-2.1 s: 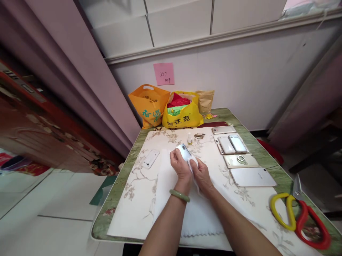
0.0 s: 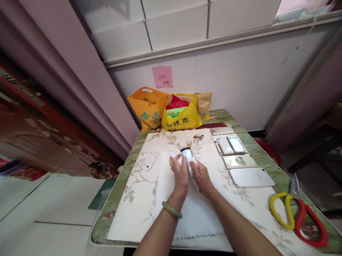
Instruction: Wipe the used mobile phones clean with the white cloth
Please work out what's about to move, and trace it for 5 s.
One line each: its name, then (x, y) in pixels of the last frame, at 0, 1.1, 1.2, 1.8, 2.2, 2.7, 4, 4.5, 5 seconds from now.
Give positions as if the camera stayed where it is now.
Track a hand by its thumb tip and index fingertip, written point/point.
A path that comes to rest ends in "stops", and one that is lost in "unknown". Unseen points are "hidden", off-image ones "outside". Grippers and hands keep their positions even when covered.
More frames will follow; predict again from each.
light blue smartphone: (188, 156) (188, 160) (194, 164) (190, 163) (191, 167) (189, 165) (193, 171) (196, 167) (193, 169)
left hand: (182, 156)/(181, 155) (190, 168)/(187, 167) (195, 170)/(191, 169) (193, 173)/(192, 169) (192, 174)/(192, 172) (189, 172)/(188, 169) (194, 174)/(194, 171) (191, 173)/(192, 176) (194, 174)/(193, 177)

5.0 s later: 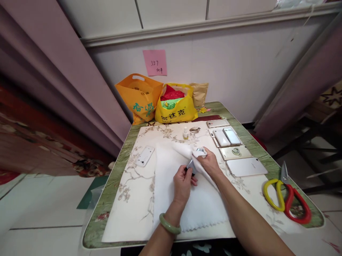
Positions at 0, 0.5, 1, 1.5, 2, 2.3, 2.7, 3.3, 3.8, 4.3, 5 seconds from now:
light blue smartphone: (192, 164) (196, 162) (187, 157) (188, 158) (237, 146) (236, 147) (235, 149) (233, 148) (226, 132) (225, 133) (225, 136)
white cleaning cloth: (190, 188) (190, 189) (190, 188) (191, 190) (191, 190) (191, 190) (191, 190) (192, 188) (195, 180) (196, 181) (190, 187)
left hand: (193, 168)/(192, 171) (193, 168)/(191, 171) (182, 165)/(183, 167) (181, 164)/(182, 169) (190, 168)/(189, 166) (190, 169)/(189, 167) (184, 168)/(177, 161) (203, 166)/(193, 158) (219, 172)/(220, 162) (220, 174)/(226, 168) (149, 161)/(141, 155)
right hand: (195, 154)/(198, 155) (204, 147)/(203, 154) (201, 151)/(197, 147) (193, 158)/(189, 152) (241, 143)/(244, 147) (239, 145)/(245, 145) (239, 147)/(244, 148) (243, 147)/(245, 150) (234, 129)/(237, 132) (216, 138)/(217, 137) (195, 157)/(198, 148)

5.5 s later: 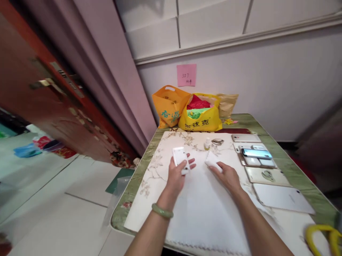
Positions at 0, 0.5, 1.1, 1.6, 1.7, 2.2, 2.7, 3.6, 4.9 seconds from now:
small white smartphone: (181, 161) (204, 171) (204, 176) (198, 181) (198, 178) (200, 172) (202, 173) stops
small clear spray bottle: (207, 144) (207, 144) (207, 144) (207, 144) (207, 144) (210, 144) (211, 155) (213, 180) (213, 189)
left hand: (186, 161)/(183, 155) (198, 165)/(207, 164) (195, 166)/(208, 170) (190, 165)/(202, 164) (190, 164)/(204, 166) (187, 163)/(200, 160) (195, 166)/(207, 167) (197, 169)/(205, 169) (193, 168)/(207, 169)
right hand: (212, 168)/(215, 170) (219, 163)/(220, 165) (206, 171)/(205, 163) (209, 163)/(207, 157) (211, 148)/(215, 143) (209, 145)/(213, 138) unknown

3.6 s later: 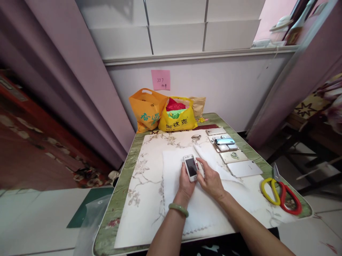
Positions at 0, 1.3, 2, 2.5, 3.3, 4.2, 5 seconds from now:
small clear spray bottle: (200, 169) (201, 176) (203, 176) (204, 169) (198, 140) (184, 139) (184, 139)
right hand: (200, 172)/(197, 158) (201, 182)/(197, 168) (204, 179)/(200, 166) (203, 172)/(201, 161) (196, 146)/(198, 135) (195, 135)/(196, 132) (208, 152)/(211, 152)

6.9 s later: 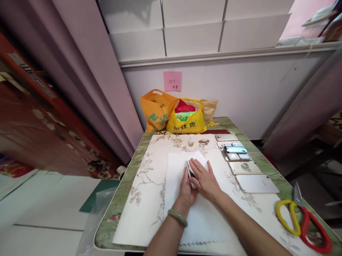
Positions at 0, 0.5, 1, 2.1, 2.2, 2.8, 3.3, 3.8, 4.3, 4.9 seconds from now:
left hand: (188, 168)/(195, 164) (189, 168)/(195, 168) (188, 168)/(194, 165) (187, 168)/(194, 166) (187, 168)/(194, 166) (189, 169)/(196, 168) (184, 167)/(194, 166) (180, 167)/(192, 163) stops
right hand: (190, 178)/(189, 162) (193, 197)/(190, 176) (196, 200)/(195, 179) (196, 189)/(196, 172) (196, 197)/(194, 178) (196, 199)/(192, 182) (193, 176)/(191, 163) (203, 174)/(197, 166) (193, 183)/(190, 180) (188, 170)/(185, 167)

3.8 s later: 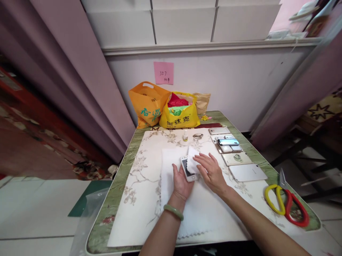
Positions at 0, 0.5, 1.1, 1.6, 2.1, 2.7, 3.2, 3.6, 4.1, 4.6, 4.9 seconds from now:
right hand: (199, 168)/(192, 160) (189, 177)/(186, 175) (183, 165)/(181, 162) (179, 168)/(178, 154) (190, 171)/(190, 157) (193, 159)/(194, 149) (190, 176)/(185, 166) (192, 178)/(192, 163) (185, 176)/(184, 160) (187, 189)/(185, 170) (189, 175)/(190, 159)

